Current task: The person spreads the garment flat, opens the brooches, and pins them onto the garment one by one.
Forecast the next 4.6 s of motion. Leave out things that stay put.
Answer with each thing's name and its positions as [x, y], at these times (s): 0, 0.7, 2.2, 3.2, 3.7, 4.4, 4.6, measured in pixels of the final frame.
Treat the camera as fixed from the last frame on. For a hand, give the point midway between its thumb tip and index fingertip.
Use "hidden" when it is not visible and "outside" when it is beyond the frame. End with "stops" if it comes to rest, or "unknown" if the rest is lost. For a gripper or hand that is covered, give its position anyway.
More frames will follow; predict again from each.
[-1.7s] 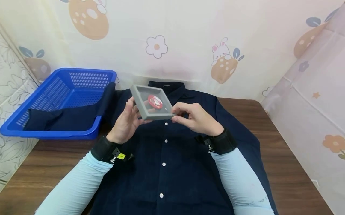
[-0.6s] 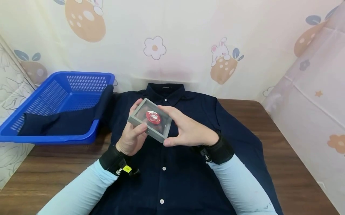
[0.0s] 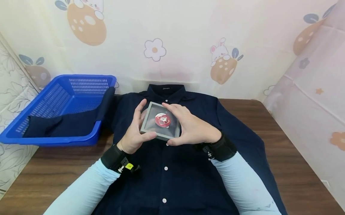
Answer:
left hand: [155, 115] [161, 124] [159, 122] stops
right hand: [169, 123] [171, 126] [173, 123] [174, 125] [175, 121] [184, 104] [186, 102]

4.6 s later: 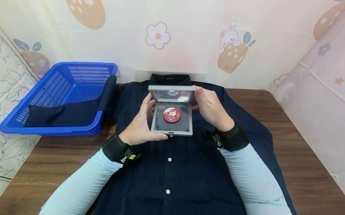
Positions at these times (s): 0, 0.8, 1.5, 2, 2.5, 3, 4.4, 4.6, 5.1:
gray hinged display case with clear windows: [171, 111] [174, 102] [174, 100] [172, 99] [170, 97] [172, 97] [151, 86] [151, 86] [154, 87]
round red and white brooch: [172, 115] [173, 113] [171, 110] [170, 109] [169, 107] [171, 109] [184, 102] [184, 108] [180, 118]
left hand: [165, 113] [160, 107] [163, 110] [162, 110] [161, 108] [163, 110] [146, 98] stops
right hand: [193, 93] [195, 89] [195, 88] [195, 85] [182, 100] [174, 109] [188, 103] [187, 109] [185, 119]

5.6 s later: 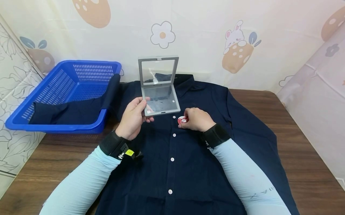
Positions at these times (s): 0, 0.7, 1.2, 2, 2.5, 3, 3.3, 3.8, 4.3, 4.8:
gray hinged display case with clear windows: [159, 86] [165, 91] [177, 102] [178, 104] [178, 103] [175, 107] [172, 108] stops
left hand: [152, 99] [156, 101] [166, 111] [168, 112] [167, 110] [162, 104] [159, 102] [161, 101] [164, 106] [163, 106]
right hand: [187, 122] [197, 99] [211, 81] [208, 84] [208, 86] [204, 94] [198, 105] [192, 122] [191, 124] [189, 125]

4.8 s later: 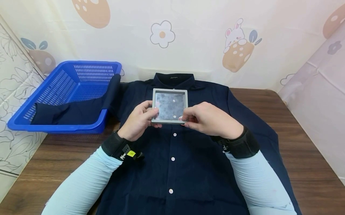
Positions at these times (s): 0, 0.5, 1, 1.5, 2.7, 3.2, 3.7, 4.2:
gray hinged display case with clear windows: [170, 106] [169, 104] [168, 104] [167, 102] [166, 95] [170, 90] [200, 89] [248, 86]
left hand: [163, 106] [163, 105] [162, 105] [161, 104] [162, 102] [160, 100] [165, 107] [167, 111]
right hand: [190, 124] [190, 123] [189, 123] [189, 113] [191, 105] [196, 100] [225, 87] [273, 86]

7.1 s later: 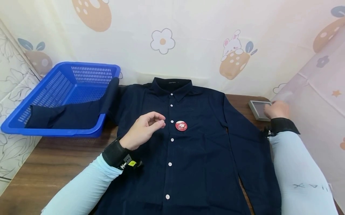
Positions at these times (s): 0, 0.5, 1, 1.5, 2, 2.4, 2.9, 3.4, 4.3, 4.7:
round red and white brooch: [181, 126] [181, 126] [181, 126] [182, 126] [182, 126] [182, 111] [184, 108] [180, 105] [182, 108] [182, 108]
left hand: [169, 122] [177, 124] [179, 129] [178, 132] [178, 132] [182, 115] [185, 106] [180, 107] [182, 111] [182, 112]
right hand: [274, 107] [205, 115] [188, 126] [186, 127] [185, 127] [188, 112] [189, 104] [190, 101] [187, 106] [187, 106]

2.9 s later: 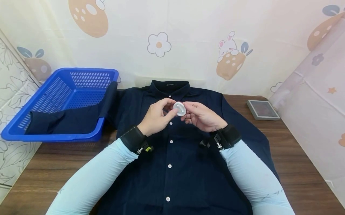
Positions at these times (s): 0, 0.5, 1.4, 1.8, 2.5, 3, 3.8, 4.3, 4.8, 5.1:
left hand: [182, 108] [177, 108] [179, 112] [179, 113] [177, 108] [173, 104] [175, 108] [179, 111] stops

